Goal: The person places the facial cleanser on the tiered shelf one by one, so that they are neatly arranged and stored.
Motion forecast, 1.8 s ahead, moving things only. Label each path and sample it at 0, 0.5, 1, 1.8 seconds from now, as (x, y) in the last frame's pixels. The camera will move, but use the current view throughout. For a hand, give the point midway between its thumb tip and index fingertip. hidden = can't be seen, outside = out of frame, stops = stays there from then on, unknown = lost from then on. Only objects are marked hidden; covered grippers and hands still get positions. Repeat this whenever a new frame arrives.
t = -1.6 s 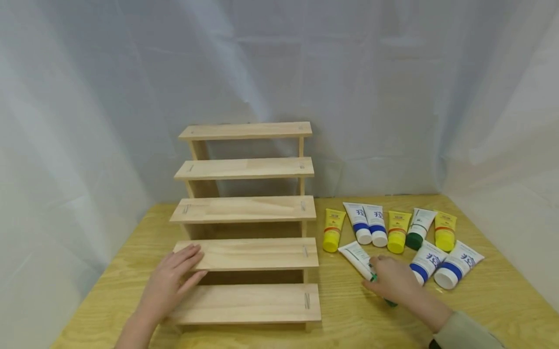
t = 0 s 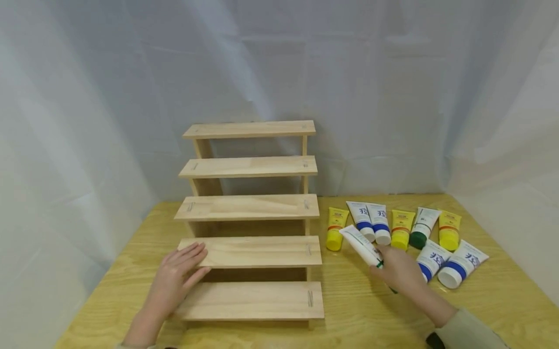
large white tube with green cap: (367, 251) (359, 228) (348, 205) (325, 153)
right hand: (361, 255) (355, 233) (344, 213) (318, 163)

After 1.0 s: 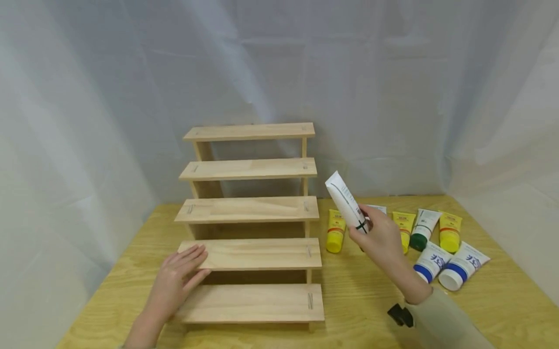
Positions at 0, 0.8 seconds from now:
large white tube with green cap: (348, 207) (324, 155)
right hand: (344, 215) (318, 164)

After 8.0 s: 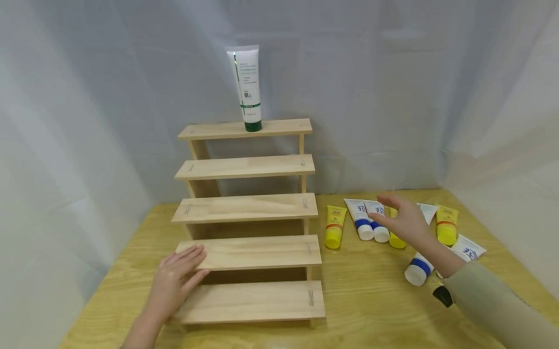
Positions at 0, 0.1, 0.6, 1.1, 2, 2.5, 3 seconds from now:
right hand: (362, 204) (370, 209) (406, 231) (436, 247) (458, 260) unknown

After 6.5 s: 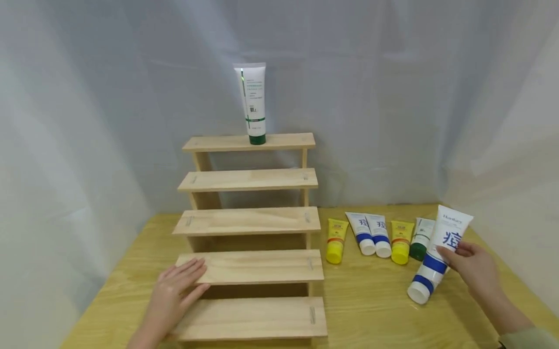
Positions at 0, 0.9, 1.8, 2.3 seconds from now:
large white and blue tube: (445, 241) (392, 221) (348, 187) (325, 178)
right hand: (434, 243) (383, 218) (342, 187) (323, 178)

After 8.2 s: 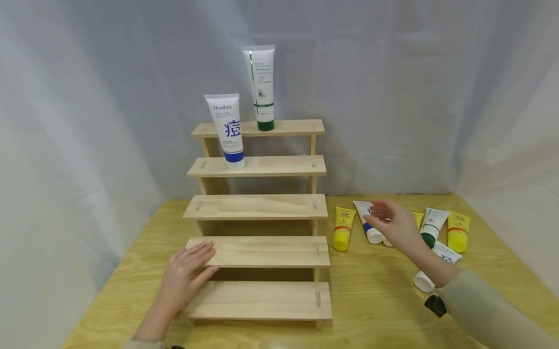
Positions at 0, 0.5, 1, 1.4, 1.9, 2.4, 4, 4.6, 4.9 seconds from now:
large white and blue tube: (438, 264) (438, 264) (438, 264) (438, 264) (438, 264) (437, 271) hidden (426, 240) (407, 226)
right hand: (357, 208) (390, 226) (418, 247) (431, 258) (435, 265) (429, 265) unknown

